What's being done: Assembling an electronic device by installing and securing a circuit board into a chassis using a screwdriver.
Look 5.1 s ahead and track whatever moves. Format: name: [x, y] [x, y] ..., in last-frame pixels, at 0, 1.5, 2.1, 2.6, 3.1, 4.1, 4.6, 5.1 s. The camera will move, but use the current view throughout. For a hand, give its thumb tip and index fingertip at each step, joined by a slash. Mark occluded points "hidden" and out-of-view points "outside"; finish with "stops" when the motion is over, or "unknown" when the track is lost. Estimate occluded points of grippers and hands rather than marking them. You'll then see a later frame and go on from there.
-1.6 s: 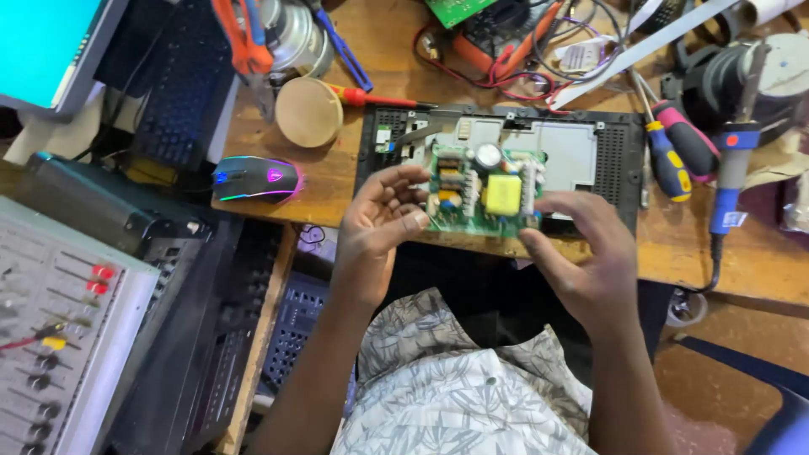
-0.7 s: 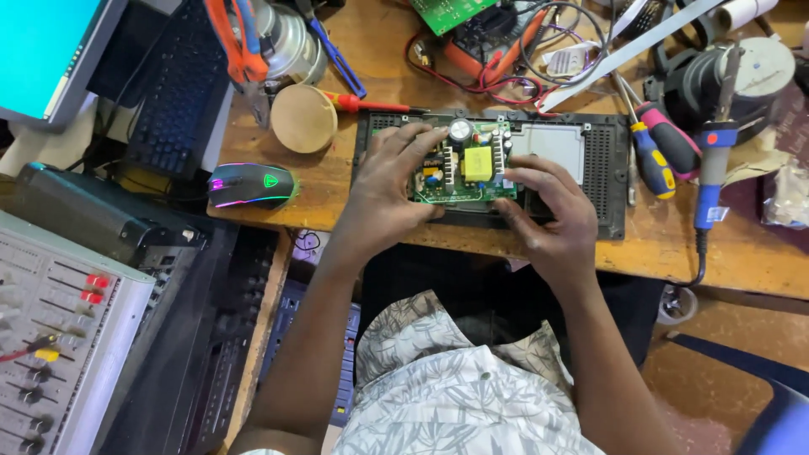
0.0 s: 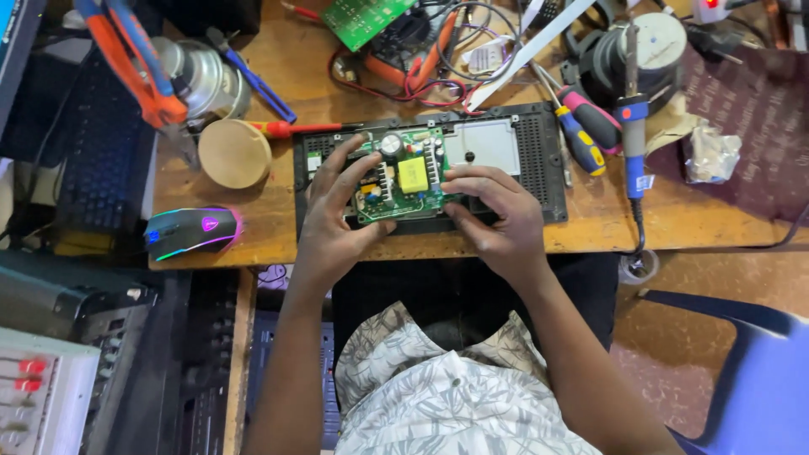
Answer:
long white LED strip: [546, 38] [546, 38] [546, 38] outside outside [249, 137] outside [15, 101]
left hand: [398, 226]/[380, 154] [402, 216]/[370, 155] [401, 222]/[371, 160] [399, 225]/[372, 163] [397, 223]/[369, 163] [303, 245]/[337, 226] [7, 223]/[1, 196] [50, 167]/[42, 160]
right hand: [440, 202]/[441, 189] [444, 200]/[441, 189] [528, 77]/[526, 55] [509, 33]/[524, 21] [505, 50]/[510, 30] [351, 306]/[320, 316] [421, 238]/[407, 236] [420, 232]/[403, 234]

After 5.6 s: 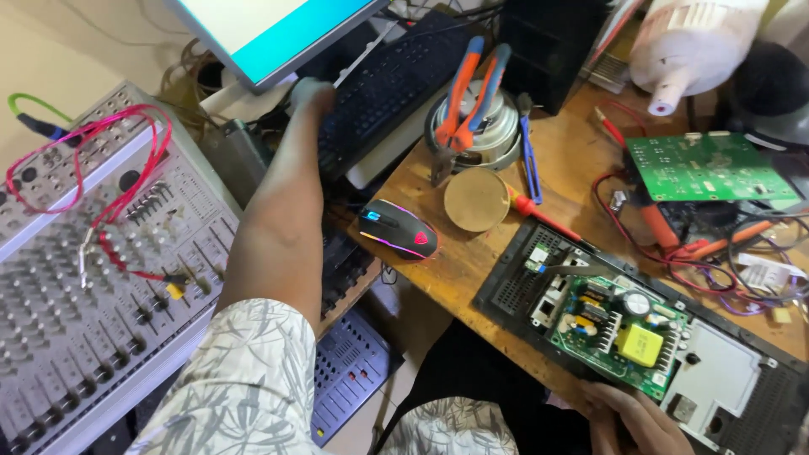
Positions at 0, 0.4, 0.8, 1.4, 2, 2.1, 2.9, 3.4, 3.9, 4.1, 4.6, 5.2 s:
long white LED strip: [363, 56] [376, 54] [404, 134] [396, 131] [396, 141] [393, 164] stops
orange-handled pliers: [460, 120] [460, 120] [460, 120] [460, 120] [460, 120] [460, 120] [509, 97] [592, 115] [564, 147] stops
left hand: [328, 92]/[315, 86] [353, 114]/[358, 98] [389, 144]/[397, 131] [369, 153]/[384, 133] [376, 127]/[381, 125] [398, 123]/[404, 117] [498, 150]/[497, 108] [593, 139]/[582, 104] [596, 339]/[617, 297] [607, 364]/[615, 295] [589, 378]/[624, 305] [589, 374]/[637, 300]
right hand: [602, 399]/[582, 386] [601, 401]/[581, 387] [606, 399]/[587, 389] [601, 397]/[588, 388] [602, 405]/[588, 392] [604, 406]/[590, 395] [606, 414]/[588, 398] [610, 412]/[592, 397] [622, 430]/[605, 424] outside/[671, 438] [730, 451]/[722, 438] [726, 453]/[718, 438]

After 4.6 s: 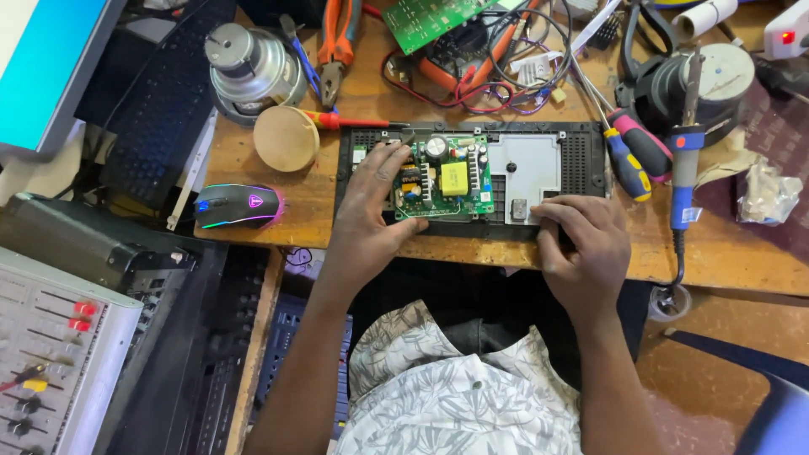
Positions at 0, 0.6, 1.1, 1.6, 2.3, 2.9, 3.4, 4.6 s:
green power supply board with yellow transformer: [444, 177] [441, 175] [439, 176] [439, 176] [436, 175] [427, 173] [426, 176] [419, 167]
left hand: [430, 226]/[409, 148] [429, 223]/[411, 137] [365, 164]/[373, 137] [361, 189]/[368, 163] [397, 223]/[386, 189] [395, 215]/[374, 181] [383, 210]/[374, 175] [375, 212]/[370, 172]
right hand: [548, 215]/[533, 208] [550, 219]/[535, 211] [547, 218]/[532, 215] [557, 215]/[539, 204] [471, 200]/[486, 153] [470, 183]/[483, 143] [457, 178]/[460, 148] [428, 206]/[422, 155]

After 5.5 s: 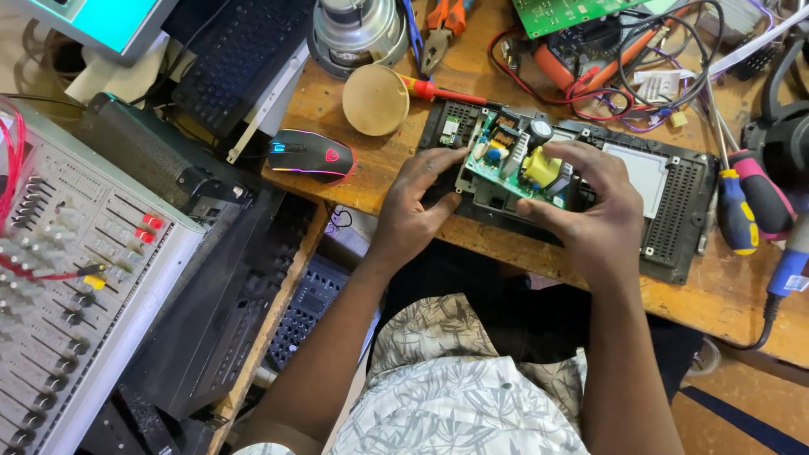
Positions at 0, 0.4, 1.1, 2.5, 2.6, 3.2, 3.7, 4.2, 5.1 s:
green power supply board with yellow transformer: [521, 159] [571, 137] [716, 171] [522, 180] [541, 183] [628, 240] [649, 221] [627, 215] [641, 196]
left hand: [459, 197]/[465, 150] [457, 196]/[466, 158] [440, 192]/[446, 166] [522, 264]/[536, 147] [535, 253]/[562, 148] [565, 247]/[663, 239] [595, 241]/[676, 215] [605, 277]/[623, 174] [603, 250]/[641, 165]
right hand: [517, 204]/[545, 154] [608, 177]/[613, 136] [738, 233]/[748, 174] [699, 245]/[671, 226] [702, 249]/[679, 230] [758, 254]/[741, 240] [756, 250]/[737, 238] [687, 247]/[683, 229] [668, 245]/[686, 225]

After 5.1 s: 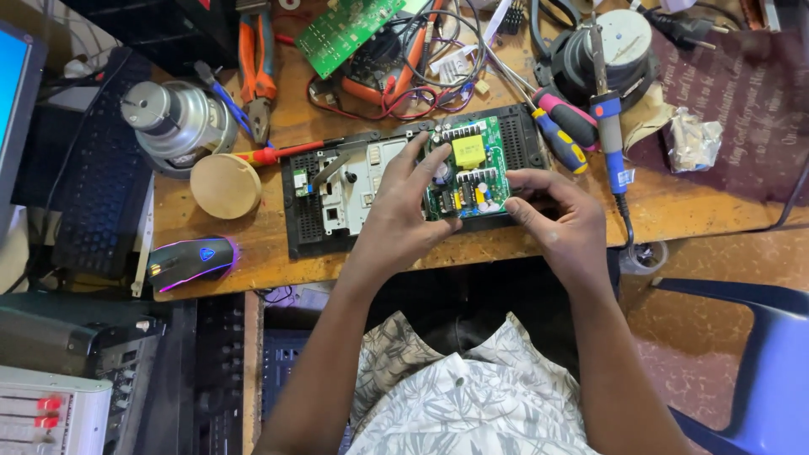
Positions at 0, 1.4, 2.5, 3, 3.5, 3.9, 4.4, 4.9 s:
left hand: [459, 227]/[448, 146] [467, 216]/[444, 149] stops

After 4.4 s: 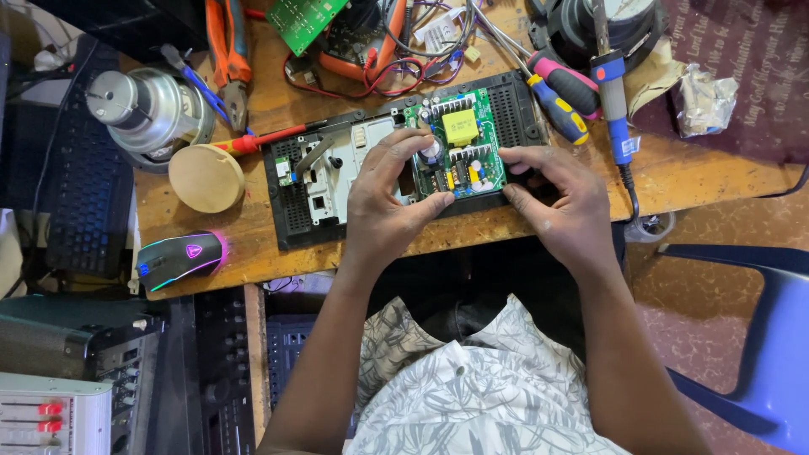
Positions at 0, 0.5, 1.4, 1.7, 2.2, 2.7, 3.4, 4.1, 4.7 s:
right hand: [503, 185]/[503, 153] [502, 184]/[500, 152] [503, 182]/[502, 151] [505, 180]/[502, 153] [507, 179]/[504, 153] [506, 179]/[503, 151] [517, 179]/[506, 152] [523, 178]/[514, 151] [513, 179]/[506, 157]

